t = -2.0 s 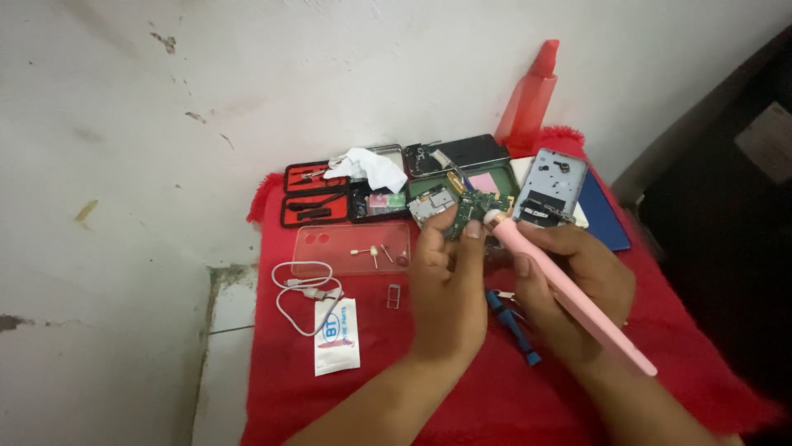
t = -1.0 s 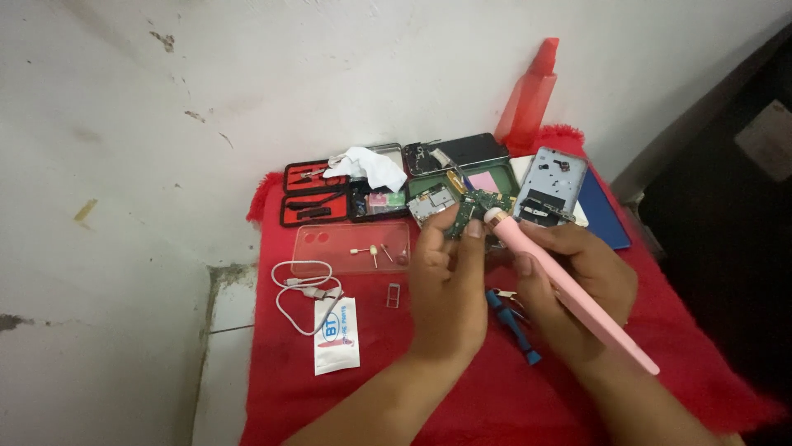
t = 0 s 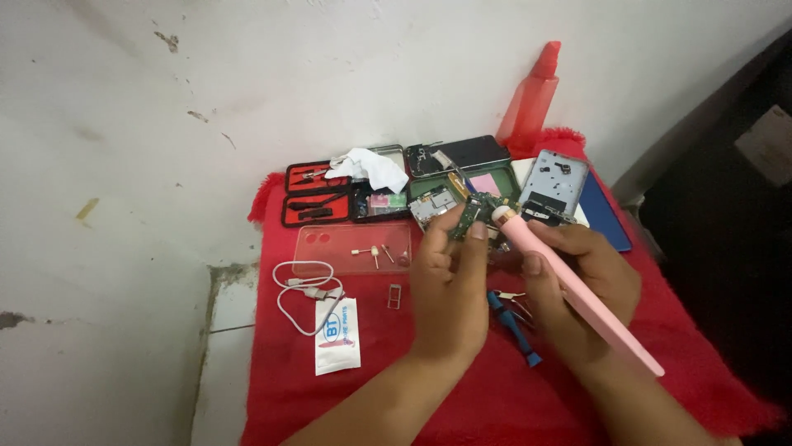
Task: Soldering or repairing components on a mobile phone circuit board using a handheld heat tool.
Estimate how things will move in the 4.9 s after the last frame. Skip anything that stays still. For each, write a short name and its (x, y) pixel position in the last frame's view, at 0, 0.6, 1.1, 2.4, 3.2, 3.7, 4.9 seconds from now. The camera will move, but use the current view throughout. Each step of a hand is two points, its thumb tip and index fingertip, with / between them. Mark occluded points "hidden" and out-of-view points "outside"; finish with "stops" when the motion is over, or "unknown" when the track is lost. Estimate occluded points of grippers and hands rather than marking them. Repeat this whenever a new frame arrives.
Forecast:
right hand: (531, 253)/(537, 225) (533, 254)/(537, 229) (533, 253)/(539, 225) (548, 248)/(551, 228) (540, 249)/(545, 227) stops

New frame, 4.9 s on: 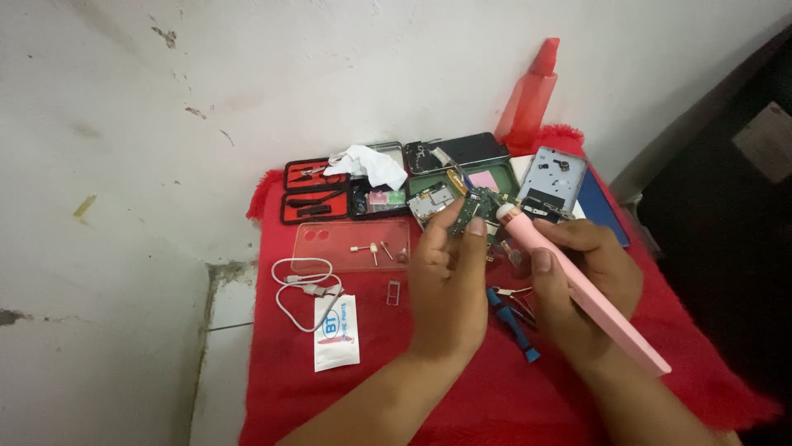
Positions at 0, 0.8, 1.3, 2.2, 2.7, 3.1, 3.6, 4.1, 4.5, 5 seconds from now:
right hand: (541, 246)/(545, 227) (539, 253)/(543, 234) (534, 252)/(537, 228) (543, 251)/(543, 233) (546, 248)/(551, 224) (522, 255)/(537, 226) (527, 247)/(544, 224) (536, 244)/(552, 218) (537, 246)/(552, 222) (540, 251)/(552, 228)

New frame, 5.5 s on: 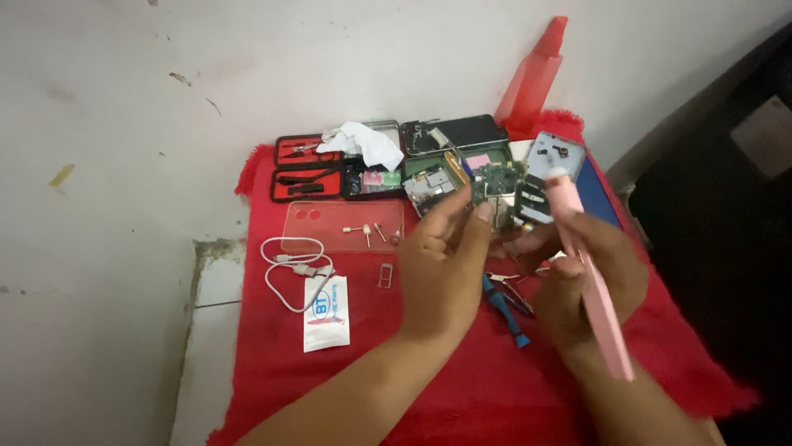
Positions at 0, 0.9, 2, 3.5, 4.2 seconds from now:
right hand: (564, 258)/(561, 224) (541, 243)/(551, 221) stops

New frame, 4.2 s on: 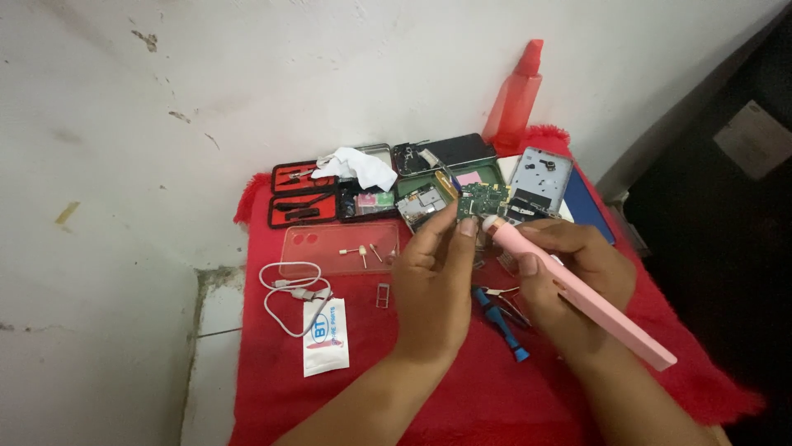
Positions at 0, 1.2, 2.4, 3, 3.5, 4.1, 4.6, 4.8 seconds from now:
left hand: (466, 227)/(457, 199) (483, 232)/(465, 197) (473, 225)/(476, 204) (474, 227)/(477, 204) (475, 227)/(479, 206) (475, 225)/(471, 196) stops
right hand: (523, 252)/(533, 235) (539, 248)/(545, 230) (532, 248)/(542, 228) (541, 248)/(546, 229) (535, 247)/(542, 227) (542, 249)/(546, 234) stops

